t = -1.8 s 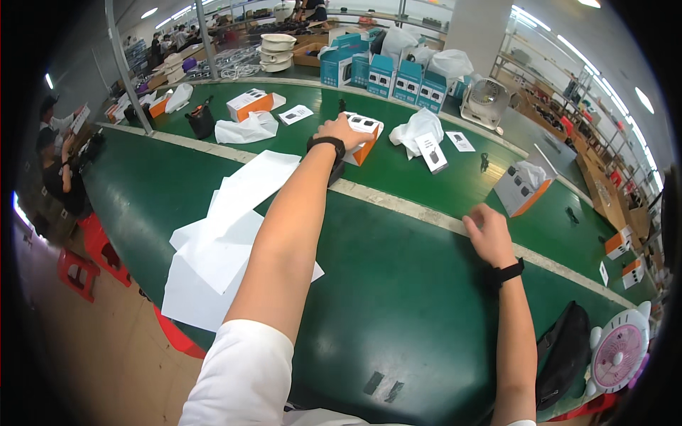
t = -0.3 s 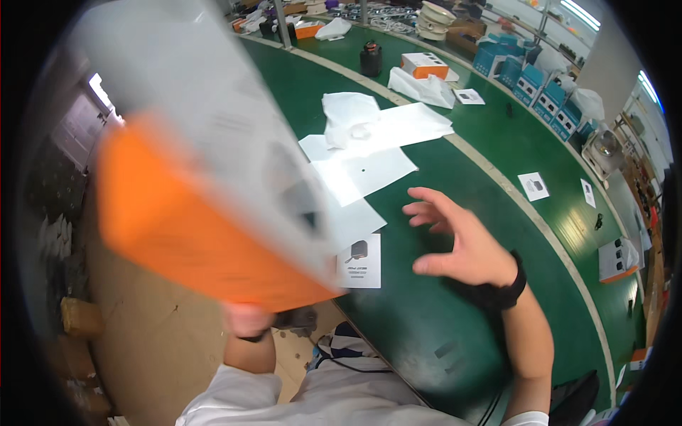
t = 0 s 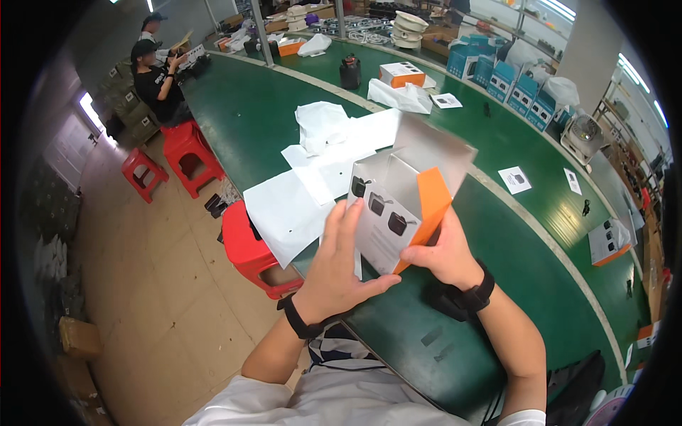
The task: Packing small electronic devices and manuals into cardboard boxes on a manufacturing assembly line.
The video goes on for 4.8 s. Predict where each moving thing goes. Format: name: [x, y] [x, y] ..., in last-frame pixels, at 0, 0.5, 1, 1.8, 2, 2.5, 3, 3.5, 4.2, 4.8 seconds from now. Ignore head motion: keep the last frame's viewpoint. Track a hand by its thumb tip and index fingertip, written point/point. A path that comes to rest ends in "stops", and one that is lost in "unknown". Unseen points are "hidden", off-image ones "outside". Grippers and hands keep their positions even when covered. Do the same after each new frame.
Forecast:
white and orange cardboard box: [403, 202] [387, 177] [387, 177] [339, 142] [321, 143] stops
left hand: [390, 277]/[350, 200] [325, 250]/[303, 213] [313, 218]/[297, 184] [391, 195]/[383, 181] [433, 210]/[424, 193] [469, 188]/[467, 197] [471, 196]/[465, 204] [468, 197]/[461, 205] [459, 196]/[457, 203] [467, 196]/[462, 206]
right hand: [395, 252]/[408, 193] [414, 221]/[426, 184] [427, 212]/[429, 202] [462, 188]/[461, 188] [474, 186]/[471, 187] [472, 193]/[470, 191] [469, 195]/[467, 193] [466, 195]/[464, 193] [460, 193]/[459, 192] [473, 163]/[474, 159]

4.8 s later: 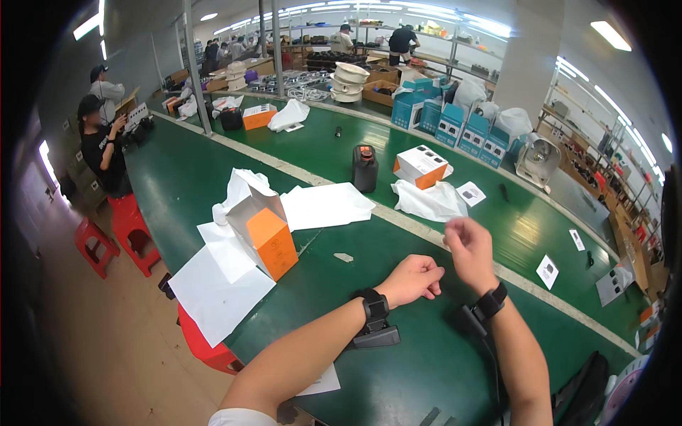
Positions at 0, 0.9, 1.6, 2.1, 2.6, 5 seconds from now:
white and orange cardboard box: [420, 167] [420, 167] [420, 167] [420, 167] [420, 167] [495, 215]
black device with orange buttons: [364, 168] [505, 218] [565, 257] [617, 270] [600, 291] hidden
white plastic bag: [429, 201] [429, 201] [503, 222] [563, 290] [597, 224] [624, 239]
left hand: [442, 268]/[437, 280] [432, 273]/[430, 280] [480, 231]/[478, 229] [545, 246]/[536, 260] [573, 271]/[584, 263] [518, 214]/[503, 202]
right hand: [444, 232]/[444, 227] [510, 226]/[509, 210] [548, 262]/[545, 253] [586, 285]/[582, 244] [548, 304]/[576, 262] [626, 245]/[618, 228]

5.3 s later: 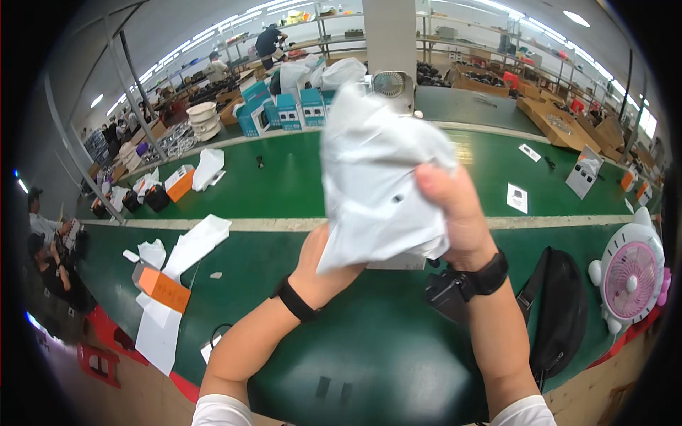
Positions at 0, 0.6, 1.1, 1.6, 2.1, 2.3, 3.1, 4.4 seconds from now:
white and orange cardboard box: [396, 263] [349, 266] [321, 268] [312, 280] [314, 260] [281, 257] [405, 170] [447, 178]
white plastic bag: [382, 181] [171, 301] [202, 282] [202, 308] [275, 255] [226, 254] [395, 148] [448, 151]
left hand: [373, 239]/[372, 216] [368, 265]/[352, 239] [368, 274]/[351, 227] [406, 236]/[400, 209] [354, 179]/[349, 189] [366, 188]/[357, 191] [327, 198]/[324, 209] [310, 205]/[308, 214]
right hand: [423, 169]/[396, 136] [383, 245]/[375, 198] [392, 258]/[396, 225] [413, 220]/[410, 217] [389, 242]/[398, 216] [392, 238]/[394, 188] [434, 190]/[454, 171] [412, 201]/[416, 206]

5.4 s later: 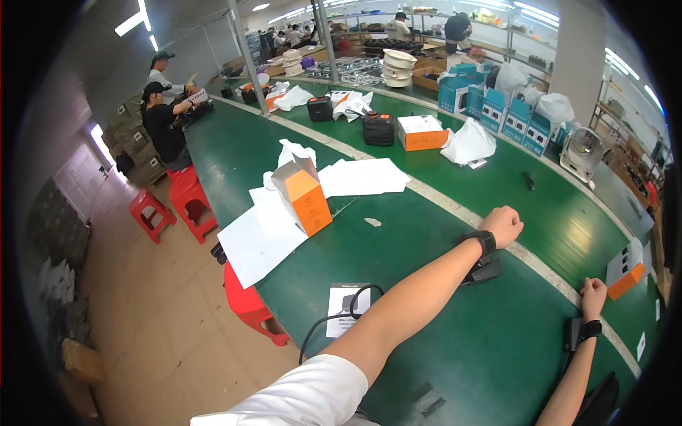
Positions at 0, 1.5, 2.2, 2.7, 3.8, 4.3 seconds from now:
black device with orange buttons: [378, 129] [378, 129] [378, 129] [378, 129] [556, 207] [607, 278]
white plastic bag: [469, 143] [469, 143] [469, 143] [469, 143] [469, 143] [523, 191]
left hand: [520, 224]/[513, 229] [520, 226]/[514, 229] [520, 227]/[514, 230] [519, 190]/[513, 195] [529, 203]/[544, 186] [566, 197]/[568, 184]
right hand: [588, 278]/[586, 287] [588, 278]/[585, 289] [590, 276]/[586, 287] [590, 277]/[585, 289] [568, 254]/[589, 233] [587, 272]/[596, 270]

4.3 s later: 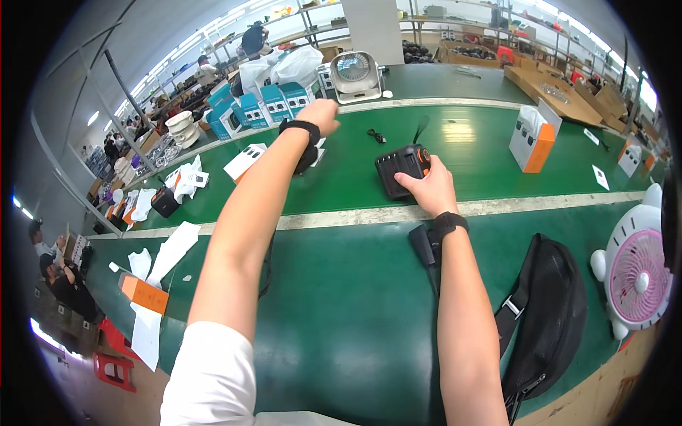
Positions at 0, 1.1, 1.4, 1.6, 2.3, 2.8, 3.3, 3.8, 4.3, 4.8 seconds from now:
white and orange cardboard box: [245, 163] [245, 163] [245, 163] [245, 163] [245, 163] [245, 163] [245, 163] [245, 163] [245, 163] [346, 153]
black device with orange buttons: [403, 171] [68, 273] [102, 290] hidden hidden hidden hidden hidden hidden hidden
white plastic bag: [318, 152] [293, 183] [265, 222] [237, 202] [291, 158] [268, 155] [272, 175] [265, 169] [398, 101] [448, 93]
left hand: [337, 130]/[336, 117] [232, 235]/[252, 226] [192, 242]/[197, 237] [235, 278]/[226, 273] [233, 217]/[232, 153] [218, 219]/[224, 153] [192, 219]/[217, 139] [257, 227]/[229, 143] [389, 138]/[374, 106] [348, 127]/[334, 131]
right hand: [397, 179]/[417, 166] [302, 199]/[308, 123] [278, 251]/[304, 152] [260, 265]/[271, 188] [275, 214]/[314, 164] [298, 205]/[309, 157] [284, 215]/[315, 154] [294, 207]/[313, 153] [426, 94]/[419, 82] [474, 84]/[473, 75]

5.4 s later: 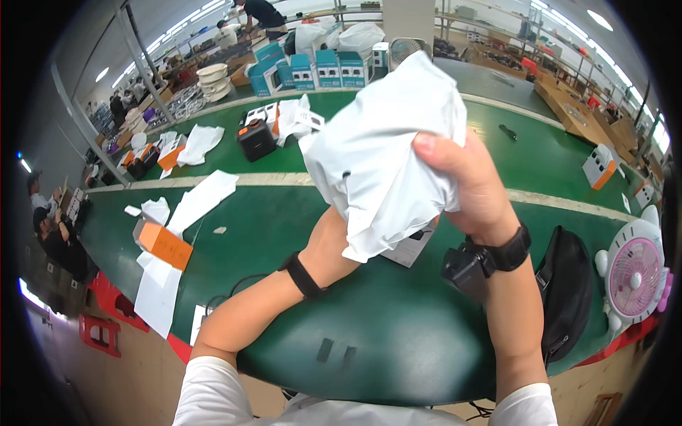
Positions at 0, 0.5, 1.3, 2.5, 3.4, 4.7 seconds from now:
white and orange cardboard box: [410, 245] [397, 234] [411, 149] [474, 112] stops
white plastic bag: [386, 154] [407, 174] hidden [479, 95] stops
black device with orange buttons: [256, 141] [256, 141] [256, 141] [403, 180] [438, 110] hidden
white plastic bag: [294, 119] [294, 119] [294, 119] [334, 127] [335, 170] [322, 112]
left hand: [387, 226]/[390, 192] [388, 238]/[376, 200] [359, 204]/[344, 172] [348, 115]/[338, 106] [312, 154]/[322, 144] [345, 228]/[335, 203]
right hand: [428, 132]/[397, 117] [424, 189]/[423, 144] [446, 157]/[451, 149] [409, 196]/[418, 169] [450, 119]/[448, 105] [375, 159]/[375, 122]

